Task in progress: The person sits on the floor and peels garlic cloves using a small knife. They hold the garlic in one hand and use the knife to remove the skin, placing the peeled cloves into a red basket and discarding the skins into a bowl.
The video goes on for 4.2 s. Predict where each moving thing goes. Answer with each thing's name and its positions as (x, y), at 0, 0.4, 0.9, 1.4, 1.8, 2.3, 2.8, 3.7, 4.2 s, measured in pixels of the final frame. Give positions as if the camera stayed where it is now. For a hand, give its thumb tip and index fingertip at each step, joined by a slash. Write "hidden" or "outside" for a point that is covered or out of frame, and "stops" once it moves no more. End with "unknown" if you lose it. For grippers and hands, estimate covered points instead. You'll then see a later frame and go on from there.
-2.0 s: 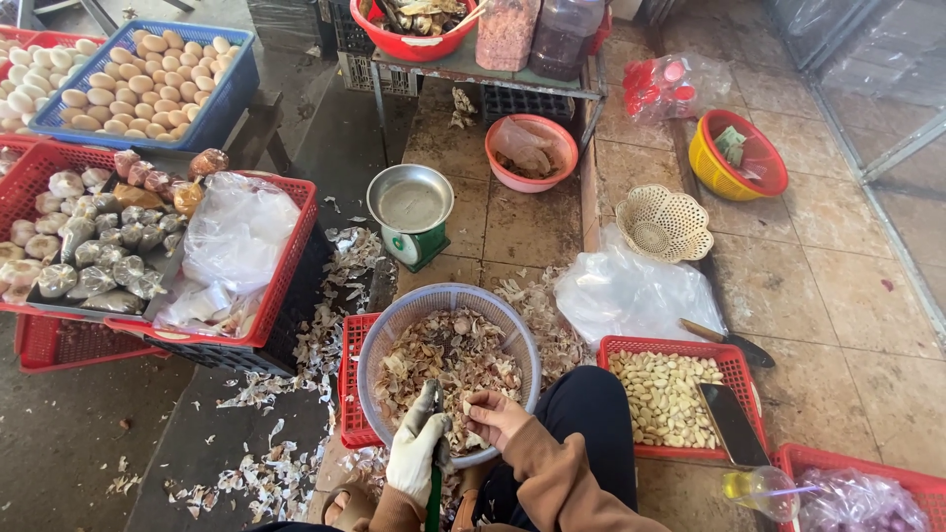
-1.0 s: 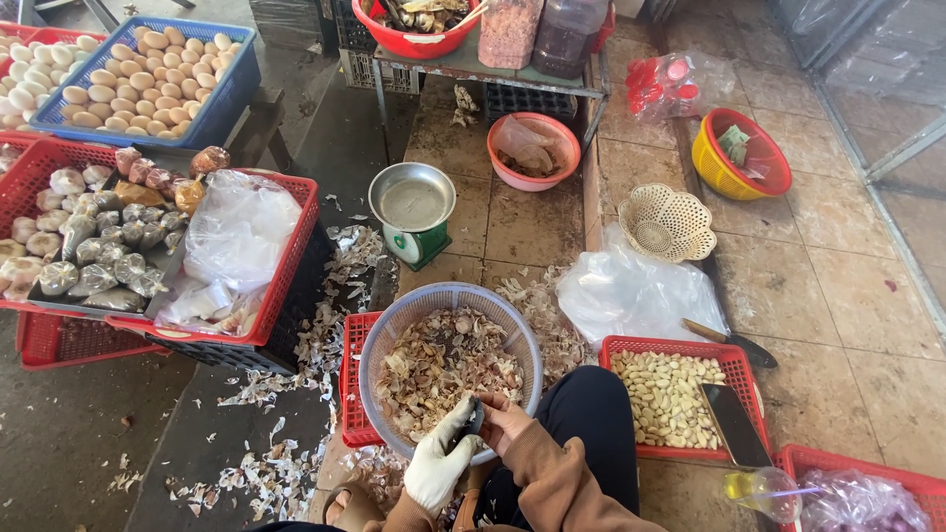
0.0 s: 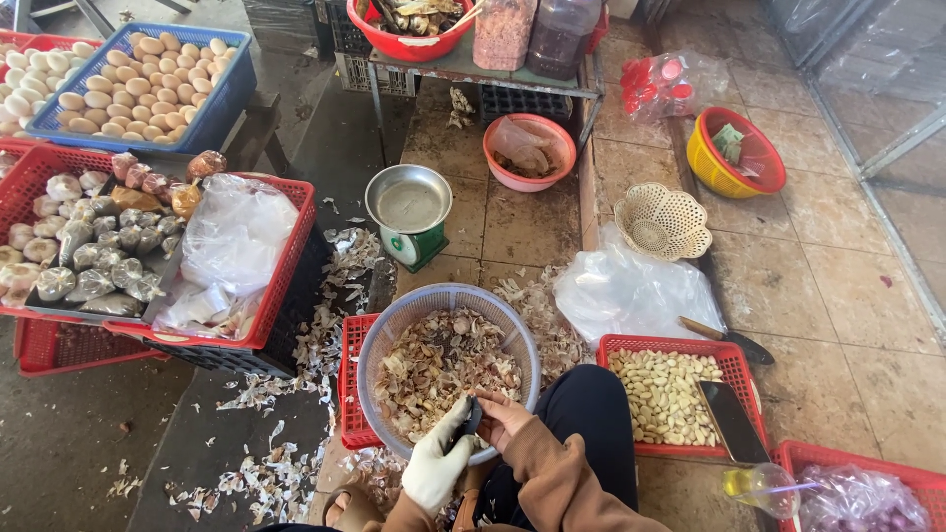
small green-handled knife: (463, 433) (445, 448) (449, 436) (446, 444) (447, 445) (437, 439) (435, 438) (414, 418) (440, 445)
left hand: (466, 443)/(464, 405) (452, 428)/(436, 378) (458, 435)/(450, 393) (450, 431)/(444, 396) (450, 427)/(441, 391) (441, 424)/(431, 387) (437, 438)/(425, 407) (418, 411)/(404, 382) (442, 423)/(435, 381)
right hand: (481, 401)/(473, 392) (479, 406)/(468, 391) (482, 404)/(470, 394) (483, 407)/(471, 396) (533, 372)/(529, 357) (503, 365)/(506, 362) (487, 340)/(480, 336) (422, 373)/(417, 363) (452, 397)/(447, 386)

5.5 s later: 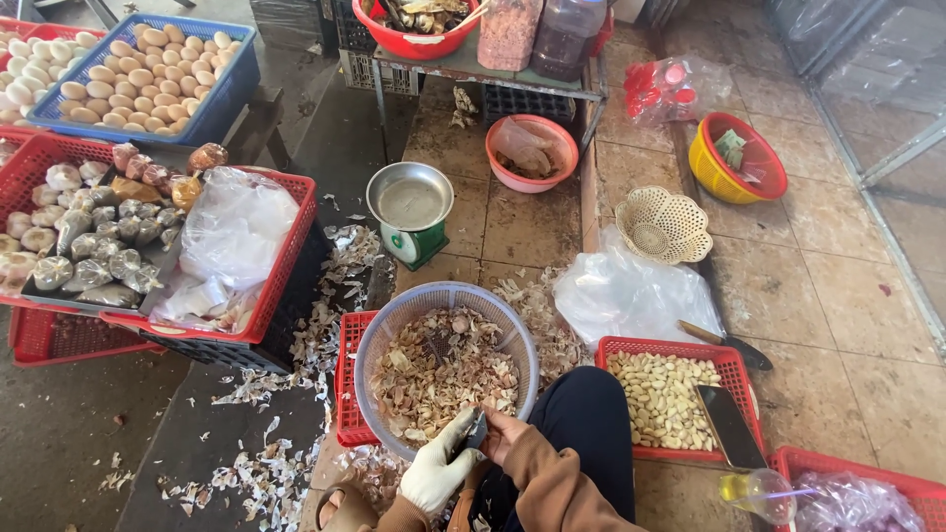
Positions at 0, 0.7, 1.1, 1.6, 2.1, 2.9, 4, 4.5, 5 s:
small green-handled knife: (471, 440) (475, 441) (445, 430) (469, 440) (444, 480) (446, 472) (440, 463) (425, 456) (413, 454)
left hand: (468, 459)/(471, 415) (472, 458)/(466, 407) (452, 435)/(438, 397) (469, 456)/(466, 410) (457, 443)/(449, 400) (445, 432)/(444, 401) (443, 431)/(433, 395) (425, 426)/(413, 390) (410, 424)/(396, 394)
right hand: (483, 407)/(471, 408) (481, 410)/(472, 411) (476, 417)/(466, 409) (481, 409)/(474, 404) (475, 416)/(467, 409) (480, 408)/(474, 388) (635, 389)/(619, 355) (499, 382)/(481, 370) (441, 388)/(426, 381)

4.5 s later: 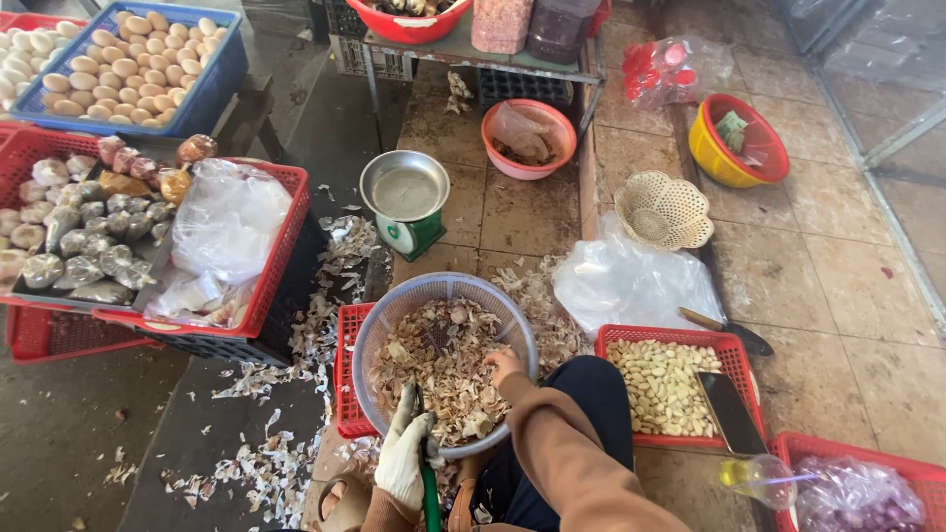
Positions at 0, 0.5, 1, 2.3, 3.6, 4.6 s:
small green-handled knife: (424, 451) (412, 448) (440, 462) (425, 455) (445, 448) (442, 445)
left hand: (424, 421)/(412, 385) (409, 419)/(395, 388) (451, 433)/(436, 392) (421, 409)/(418, 381) (442, 423)/(449, 396) (441, 421)/(441, 389)
right hand: (499, 374)/(481, 362) (441, 380)/(425, 374) (463, 389)/(454, 378) (461, 398)/(454, 387) (462, 406)/(465, 398) (454, 402)/(455, 392)

